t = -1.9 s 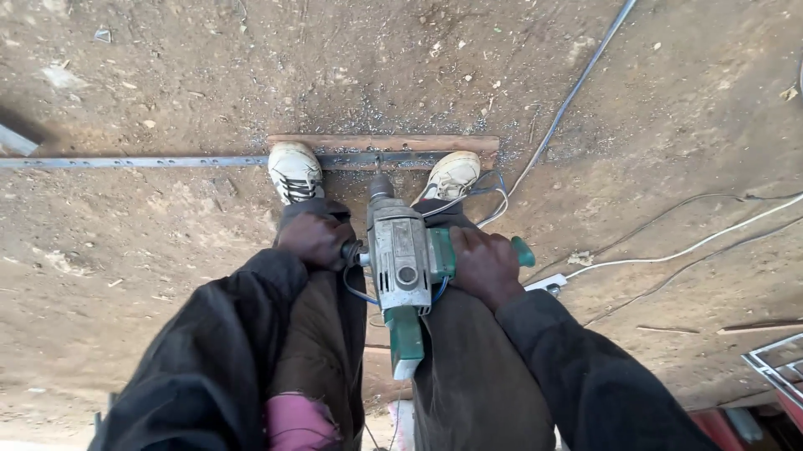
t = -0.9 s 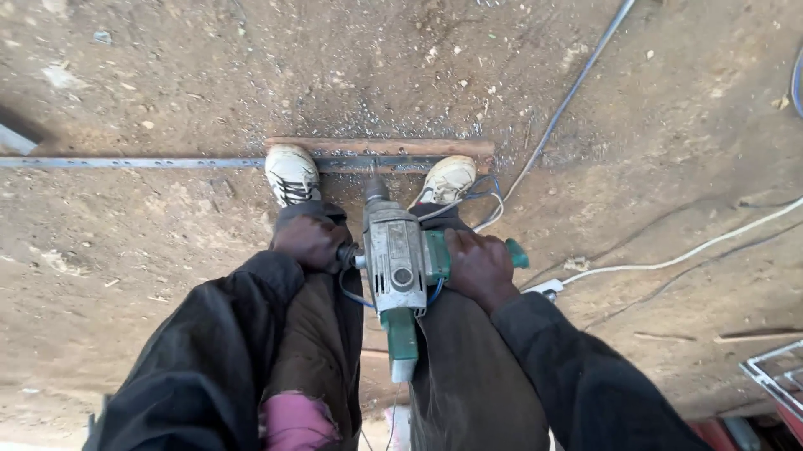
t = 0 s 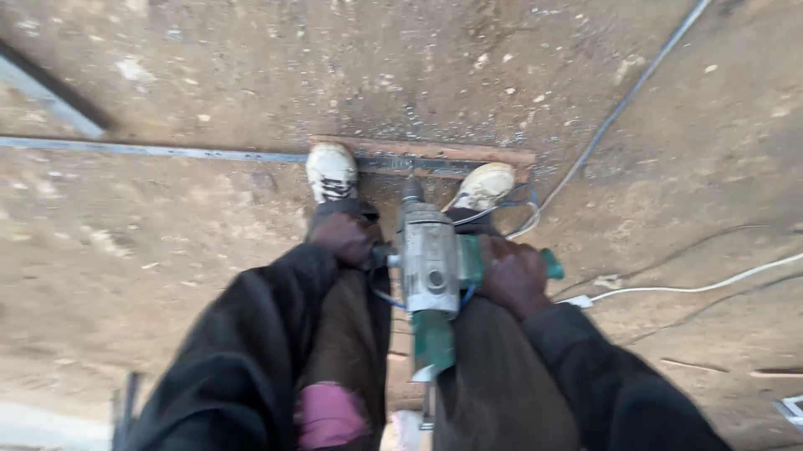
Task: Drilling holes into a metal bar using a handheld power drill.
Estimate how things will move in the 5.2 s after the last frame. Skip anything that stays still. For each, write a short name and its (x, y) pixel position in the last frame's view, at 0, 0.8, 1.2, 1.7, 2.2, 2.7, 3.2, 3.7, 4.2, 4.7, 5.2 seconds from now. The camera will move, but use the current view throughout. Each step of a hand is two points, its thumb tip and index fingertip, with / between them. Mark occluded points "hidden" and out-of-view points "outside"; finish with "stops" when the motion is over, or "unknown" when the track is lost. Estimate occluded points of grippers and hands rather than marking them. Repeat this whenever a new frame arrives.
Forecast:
silver and green power drill: (432, 263) (435, 262) (433, 264) (450, 259) (439, 255) (448, 264) (449, 263) (445, 264) (452, 257) (442, 261) (450, 265)
left hand: (387, 247)/(377, 240) (382, 252)/(377, 239) (381, 254)/(377, 237) (388, 242)/(379, 239) (385, 242)/(377, 242) (388, 246)/(381, 245) (390, 245)/(382, 240) (390, 252)/(384, 239) (393, 232)/(380, 236) (386, 254)/(381, 240) (387, 254)/(384, 237)
right hand: (481, 256)/(492, 257) (480, 255)/(492, 256) (481, 258)/(491, 249) (482, 253)/(492, 254) (484, 263)/(493, 259) (486, 269)/(494, 257) (486, 274)/(496, 255) (492, 270)/(501, 254) (501, 253)/(508, 252) (494, 263)/(501, 254) (493, 263)/(504, 255)

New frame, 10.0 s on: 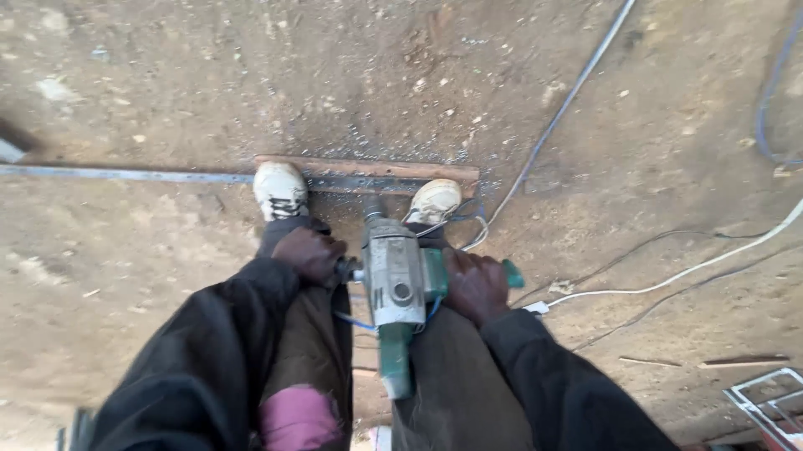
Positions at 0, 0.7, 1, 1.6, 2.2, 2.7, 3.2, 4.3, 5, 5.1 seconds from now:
silver and green power drill: (398, 276) (399, 281) (403, 276) (384, 267) (397, 277) (425, 272) (425, 276) (422, 267) (417, 272) (427, 273)
left hand: (332, 270)/(328, 256) (337, 264)/(325, 263) (342, 266)/(333, 265) (324, 261)/(321, 252) (331, 271)/(325, 265) (353, 258)/(355, 252) (351, 262)/(353, 251) (355, 269)/(355, 250) stops
right hand: (437, 269)/(446, 263) (438, 275)/(444, 265) (440, 282)/(444, 266) (420, 274)/(428, 264) (429, 297)/(438, 269) (454, 293)/(464, 262) (455, 297)/(463, 269) (461, 274)/(470, 268) (467, 273)/(476, 269) (468, 272)/(476, 268)

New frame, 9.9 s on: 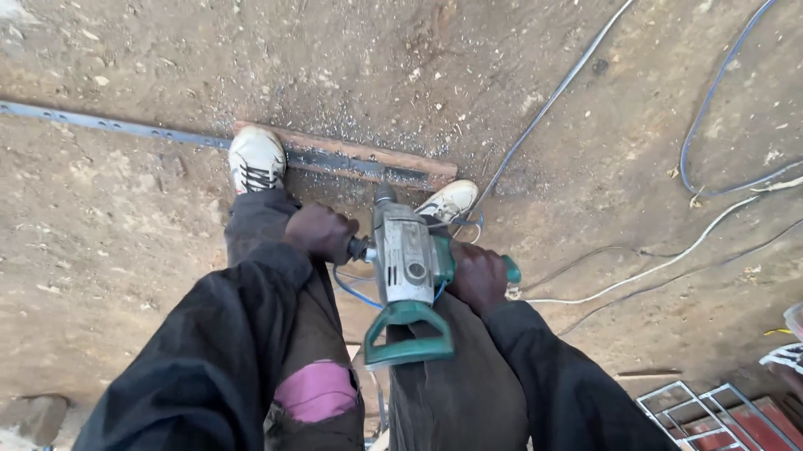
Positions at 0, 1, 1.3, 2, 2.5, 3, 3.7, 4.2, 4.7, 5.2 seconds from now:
silver and green power drill: (408, 258) (420, 269) (419, 263) (422, 261) (418, 255) (416, 252) (418, 253) (420, 257) (422, 253) (410, 256)
left hand: (342, 245)/(343, 231) (350, 257)/(348, 252) (358, 252)/(355, 245) (354, 247)/(355, 238) stops
right hand: (443, 258)/(450, 250) (459, 273)/(457, 252) (463, 275)/(460, 248) (457, 268)/(460, 244) (459, 257)/(466, 254) (461, 257)/(470, 257) (459, 255)/(468, 254) stops

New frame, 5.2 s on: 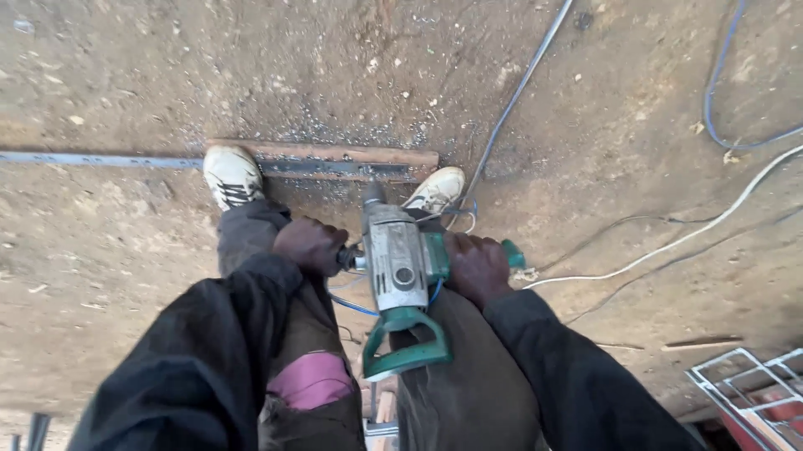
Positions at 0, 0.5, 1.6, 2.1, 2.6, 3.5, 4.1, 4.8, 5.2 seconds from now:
silver and green power drill: (398, 262) (398, 260) (408, 260) (401, 261) (406, 258) (407, 253) (411, 258) (439, 266) (437, 260)
left hand: (344, 257)/(341, 245) (345, 257)/(341, 247) (345, 254)/(343, 243) (345, 255)/(343, 243) (345, 256)/(345, 243) (342, 255)/(342, 241) (346, 257)/(344, 245) (370, 254)/(371, 246) (369, 252)/(369, 241)
right hand: (450, 254)/(458, 250) (452, 257)/(458, 251) (451, 252)/(458, 252) (450, 254)/(456, 246) (448, 255)/(456, 247) (447, 257)/(452, 246) (456, 264)/(451, 242) (472, 281)/(479, 249) (472, 274)/(475, 245)

